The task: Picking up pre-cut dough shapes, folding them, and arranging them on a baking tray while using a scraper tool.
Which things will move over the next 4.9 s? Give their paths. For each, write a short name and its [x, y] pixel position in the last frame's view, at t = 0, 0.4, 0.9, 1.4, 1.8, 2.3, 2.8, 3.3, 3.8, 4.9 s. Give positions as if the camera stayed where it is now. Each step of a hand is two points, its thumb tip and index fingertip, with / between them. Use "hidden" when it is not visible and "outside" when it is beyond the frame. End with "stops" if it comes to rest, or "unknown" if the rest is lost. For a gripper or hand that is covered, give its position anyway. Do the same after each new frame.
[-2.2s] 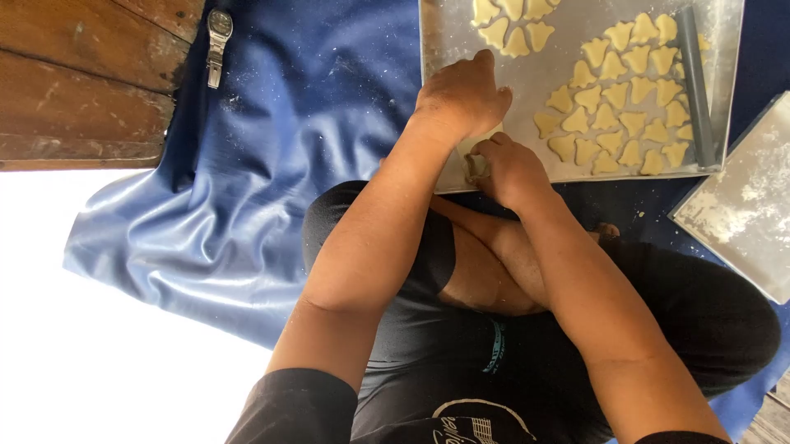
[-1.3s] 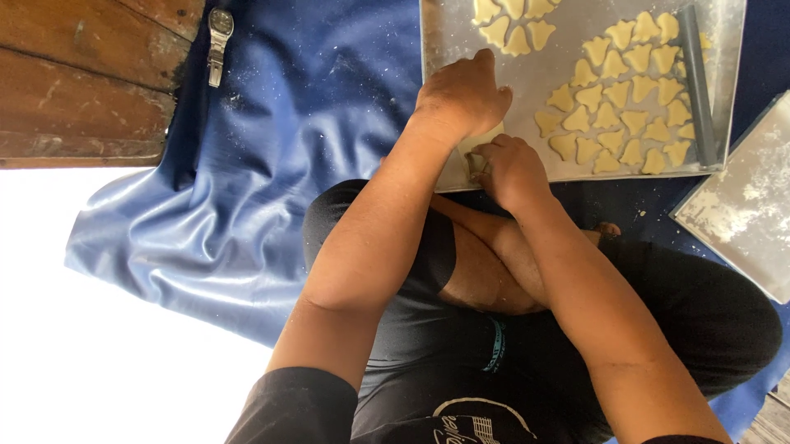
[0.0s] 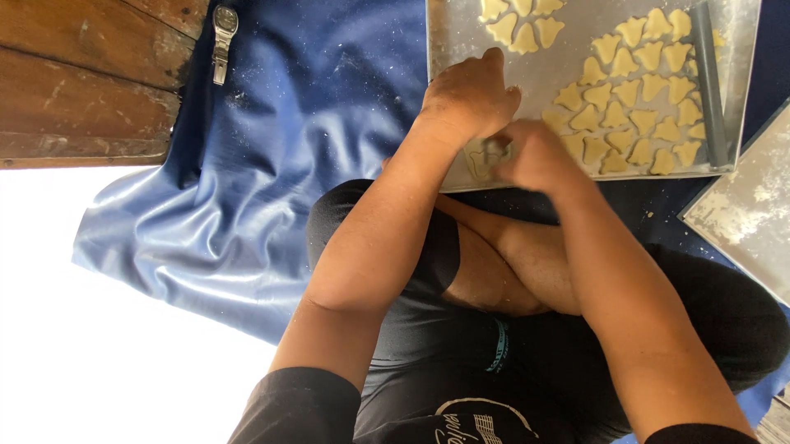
bell-shaped metal cookie cutter: [495, 150] [527, 130] [482, 158] [479, 163] [479, 164] [481, 163] [486, 168] [484, 164] [476, 163] [552, 131]
left hand: [503, 92]/[486, 74] [504, 91]/[484, 69] [504, 87]/[482, 69] [502, 87]/[484, 67] [502, 90]/[483, 67] [501, 94]/[478, 77] [477, 153]/[481, 140] [482, 121]/[482, 114] [504, 92]/[485, 75] [500, 92]/[485, 74]
right hand: [501, 174]/[496, 147] [523, 148]/[527, 118] [486, 181]/[482, 143] [486, 180]/[479, 154] [488, 178]/[478, 157] [513, 153]/[516, 133] [500, 162]/[513, 152] [505, 162]/[524, 146] [480, 178]/[478, 144] [536, 136]/[548, 134]

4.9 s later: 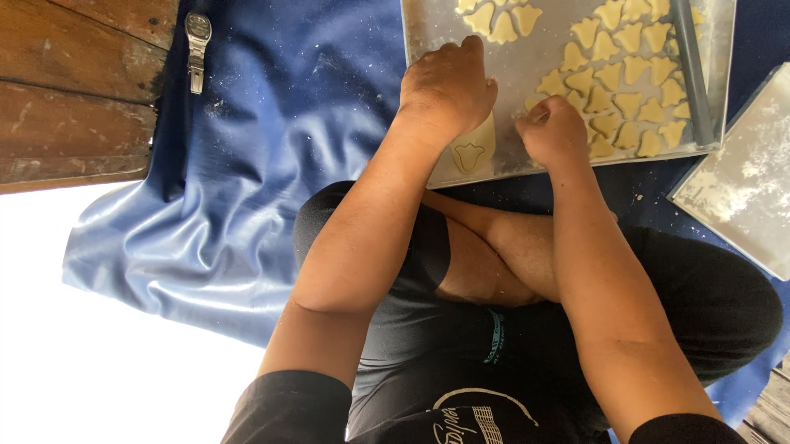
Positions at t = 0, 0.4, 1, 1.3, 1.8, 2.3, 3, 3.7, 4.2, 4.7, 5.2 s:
bell-shaped metal cookie cutter: [538, 117] [508, 136] [498, 129] [490, 129] [497, 131] [497, 125] hidden hidden hidden hidden hidden
right hand: [522, 123]/[535, 120] [516, 154]/[512, 125] [485, 139]/[504, 115] [480, 145]/[492, 118] [502, 153]/[494, 113] [492, 132]/[493, 120] [466, 118]/[473, 122] [462, 114]/[478, 107] [481, 119]/[480, 119] [482, 123]/[491, 111] [469, 122]/[477, 109]

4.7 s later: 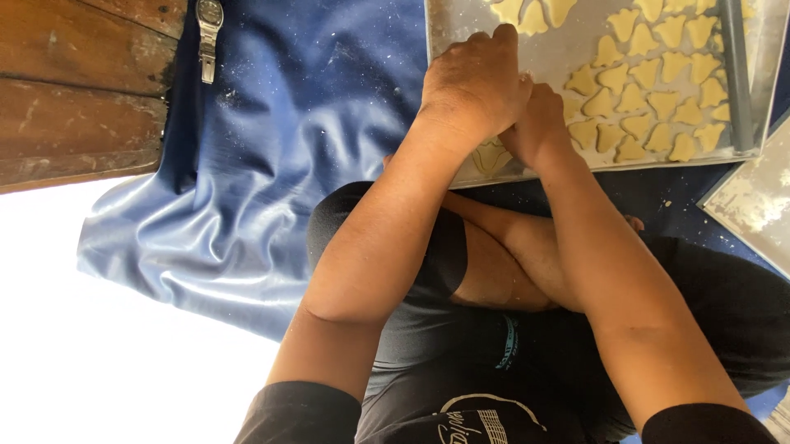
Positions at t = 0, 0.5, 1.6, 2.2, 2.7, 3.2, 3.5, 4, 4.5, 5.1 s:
bell-shaped metal cookie cutter: hidden hidden [502, 121] [486, 109] [484, 107] [488, 106] [489, 106] [481, 115] [476, 114] [475, 111]
left hand: [518, 77]/[495, 53] [513, 77]/[491, 52] [505, 58]/[479, 29] [459, 103]/[464, 91] [457, 108]/[472, 98] [459, 110]/[472, 98] [457, 111]/[470, 98] [460, 113]/[475, 99] [455, 112]/[472, 103] [455, 115]/[474, 96]
right hand: [506, 117]/[516, 104] [492, 115]/[501, 101] [483, 118]/[491, 102] [496, 101]/[509, 106] [492, 112]/[500, 105] [497, 118]/[501, 105] [493, 123]/[503, 100] [479, 130]/[507, 103] [468, 127]/[504, 100] [474, 115]/[504, 97]

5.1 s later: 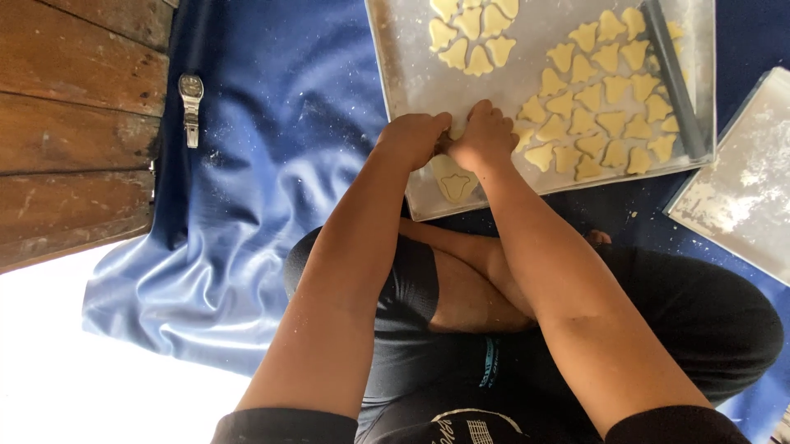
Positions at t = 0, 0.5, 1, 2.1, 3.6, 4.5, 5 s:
left hand: [427, 146]/[443, 127] [430, 154]/[439, 131] [431, 153]/[441, 129] [429, 157]/[439, 131] [425, 136]/[425, 133] [427, 143]/[424, 143] [423, 147]/[424, 141]
right hand: [445, 144]/[471, 124] [449, 134]/[474, 122] [464, 139]/[478, 123] [456, 164]/[458, 147] [454, 165]/[450, 146] [453, 157]/[457, 143] [459, 149]/[461, 141]

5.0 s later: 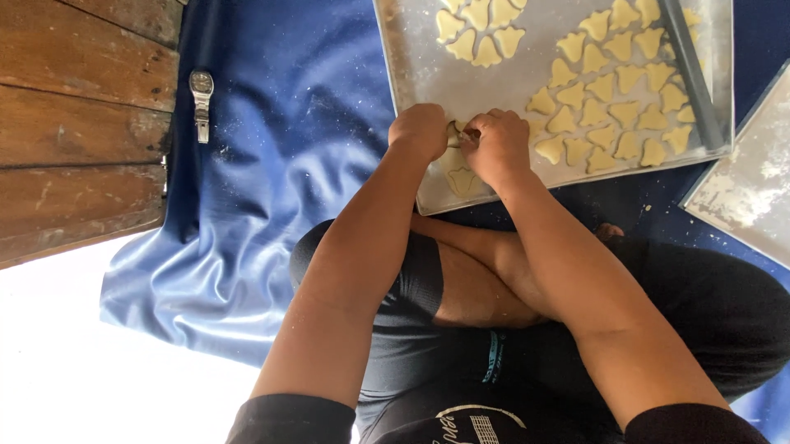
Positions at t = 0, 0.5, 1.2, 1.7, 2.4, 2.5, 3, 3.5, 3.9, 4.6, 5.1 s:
bell-shaped metal cookie cutter: [459, 134] [460, 134] [455, 137] [456, 138] [485, 135] [471, 150] [463, 152] [486, 129] [471, 151] stops
left hand: [430, 139]/[431, 134] [438, 146]/[444, 125] [439, 140]/[442, 126] [430, 142]/[433, 141] [442, 127]/[438, 127] [439, 142]/[431, 142] [429, 152]/[426, 148] [470, 127]/[478, 127] [447, 154]/[447, 150] [449, 156]/[449, 146] [448, 162]/[435, 154]
right hand: [467, 141]/[469, 133] [470, 135]/[464, 127] [482, 121]/[481, 114] [466, 140]/[473, 137] [490, 137]/[490, 133] [489, 144]/[483, 140] [472, 145]/[472, 142] [488, 140]/[489, 123] [489, 155]/[492, 151] [489, 171]/[484, 133] [495, 166]/[483, 131]

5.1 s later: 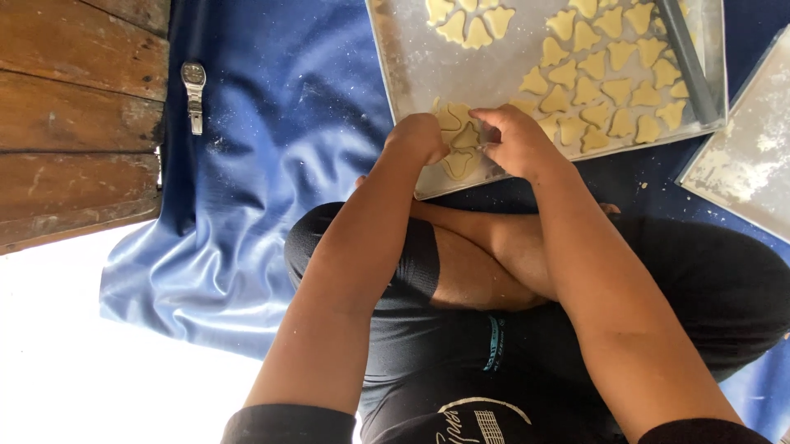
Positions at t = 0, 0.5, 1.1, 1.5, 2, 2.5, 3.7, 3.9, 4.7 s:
bell-shaped metal cookie cutter: [467, 137] [465, 138] [459, 133] [459, 142] [459, 142] [459, 142] [448, 102] [443, 105] [464, 107]
left hand: [441, 149]/[428, 143] [444, 147]/[425, 139] [427, 147]/[424, 136] [419, 166]/[414, 154] [350, 346]/[334, 306] [353, 414]/[368, 370] [504, 183]/[460, 127] [493, 194]/[458, 130] [497, 185]/[462, 134]
right hand: [488, 151]/[474, 116] [477, 151]/[466, 127] [479, 152]/[468, 132] [477, 143]/[482, 111] [431, 270]/[427, 241] [365, 381]/[359, 402] [449, 98]/[442, 91] [447, 107]/[443, 96] [466, 118]/[464, 106]

